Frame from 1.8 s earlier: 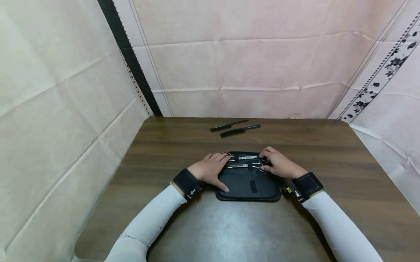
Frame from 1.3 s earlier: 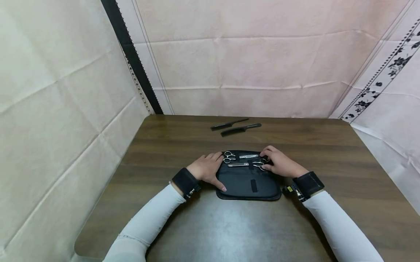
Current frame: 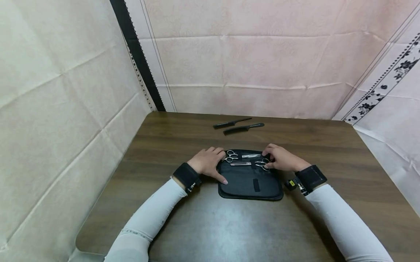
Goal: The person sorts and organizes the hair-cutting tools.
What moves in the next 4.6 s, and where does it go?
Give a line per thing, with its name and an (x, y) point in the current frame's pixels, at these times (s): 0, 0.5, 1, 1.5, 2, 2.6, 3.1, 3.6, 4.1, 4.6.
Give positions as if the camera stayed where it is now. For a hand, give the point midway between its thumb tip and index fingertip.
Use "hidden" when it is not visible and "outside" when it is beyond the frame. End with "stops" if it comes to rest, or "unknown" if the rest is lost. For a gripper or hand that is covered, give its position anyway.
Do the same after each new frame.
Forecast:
black wide comb with handle: (243, 129) (243, 129) (243, 129) (243, 129) (243, 131) (243, 133) (246, 130) (250, 138) (257, 149) (260, 169)
right hand: (262, 161) (260, 155) (254, 134) (252, 128) (253, 129) (256, 135) (256, 134) (265, 142) (273, 154) (279, 170)

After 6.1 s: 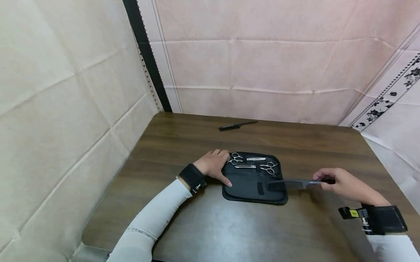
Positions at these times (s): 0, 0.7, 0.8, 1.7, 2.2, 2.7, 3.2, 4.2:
black wide comb with handle: (300, 183) (295, 184) (295, 184) (293, 188) (292, 189) (290, 189) (289, 190) (287, 190)
right hand: (314, 182) (305, 182) (304, 183) (301, 188) (302, 189) (299, 189) (297, 190) (295, 190)

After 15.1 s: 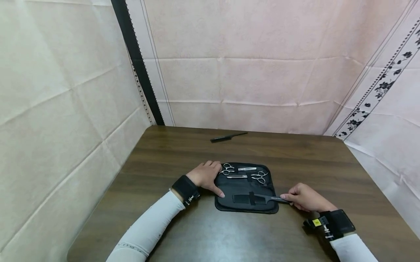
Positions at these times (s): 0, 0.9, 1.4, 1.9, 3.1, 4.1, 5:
right hand: (287, 202) (284, 202) (284, 203) (283, 204) (280, 204) stops

